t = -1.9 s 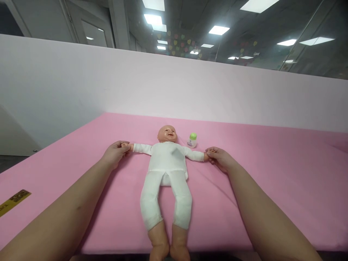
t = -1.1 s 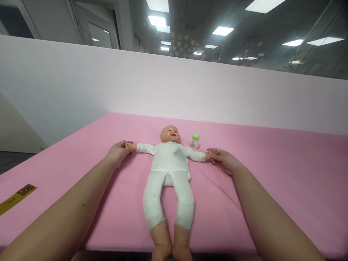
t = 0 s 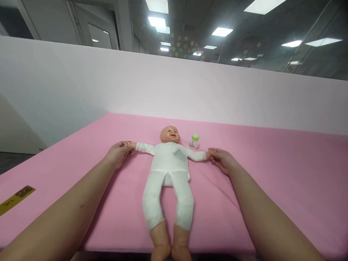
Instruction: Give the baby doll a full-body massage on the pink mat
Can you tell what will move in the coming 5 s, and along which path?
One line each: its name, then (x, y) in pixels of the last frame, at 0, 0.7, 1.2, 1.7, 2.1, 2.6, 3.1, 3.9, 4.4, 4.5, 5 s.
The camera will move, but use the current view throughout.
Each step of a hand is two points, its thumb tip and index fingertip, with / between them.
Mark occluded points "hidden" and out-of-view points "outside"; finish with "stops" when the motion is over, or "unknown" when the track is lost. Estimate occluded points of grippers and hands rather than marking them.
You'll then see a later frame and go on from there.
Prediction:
left hand: (134, 147)/(132, 144) (145, 145)/(142, 146) (162, 158)/(167, 152) unknown
right hand: (211, 153)/(210, 151) (204, 147)/(206, 145) (184, 164)/(176, 158) (206, 148)/(207, 145) (201, 148)/(203, 142) (186, 163)/(178, 156) (202, 148)/(203, 146) (189, 158)/(187, 150) (190, 155)/(191, 145) (197, 150)/(205, 140) (202, 150)/(209, 145)

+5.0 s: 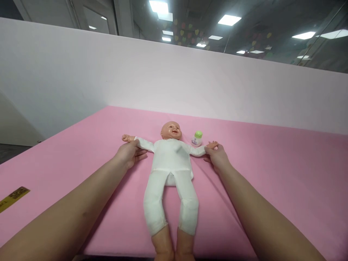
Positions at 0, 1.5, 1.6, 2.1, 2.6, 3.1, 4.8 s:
left hand: (141, 141)/(141, 141) (141, 141)/(141, 141) (143, 139)/(142, 139) (161, 154)/(164, 148) (149, 140)/(148, 140) (141, 140)/(141, 140) (146, 141)/(145, 137)
right hand: (205, 147)/(212, 142) (205, 149)/(208, 148) unknown

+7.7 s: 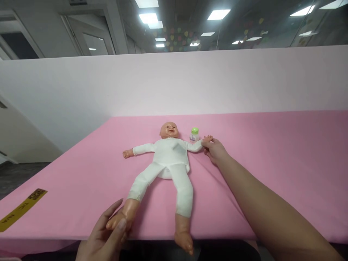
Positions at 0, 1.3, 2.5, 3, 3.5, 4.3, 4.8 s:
left hand: (121, 215)/(123, 196) (136, 213)/(132, 193) (154, 170)/(151, 160) (133, 214)/(131, 196) (138, 214)/(135, 192) (160, 167)/(156, 157) (144, 210)/(143, 190)
right hand: (203, 142)/(207, 137) (200, 140)/(205, 132) (181, 153)/(173, 151) unknown

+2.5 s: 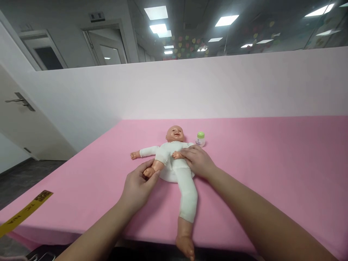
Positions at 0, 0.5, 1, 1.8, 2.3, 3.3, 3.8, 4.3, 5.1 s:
left hand: (159, 172)/(157, 162) (138, 214)/(136, 196) (142, 214)/(140, 193) (165, 169)/(161, 159) (148, 211)/(148, 191) (158, 169)/(153, 155) (154, 178)/(150, 167) (138, 210)/(136, 194) (163, 167)/(161, 158)

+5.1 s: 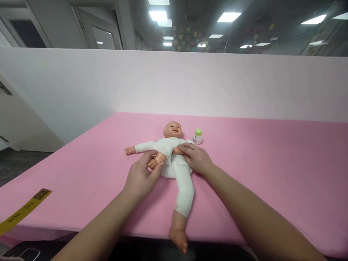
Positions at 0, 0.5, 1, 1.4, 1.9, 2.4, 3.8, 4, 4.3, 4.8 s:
left hand: (160, 163)/(158, 154) (143, 188)/(139, 174) (137, 194)/(133, 181) (151, 169)/(147, 160) (152, 170)/(148, 160) (130, 213)/(129, 197) (146, 206)/(145, 188) (142, 225)/(142, 206) (147, 229)/(153, 210) (141, 164)/(144, 155)
right hand: (185, 154)/(177, 147) (205, 143)/(212, 136) unknown

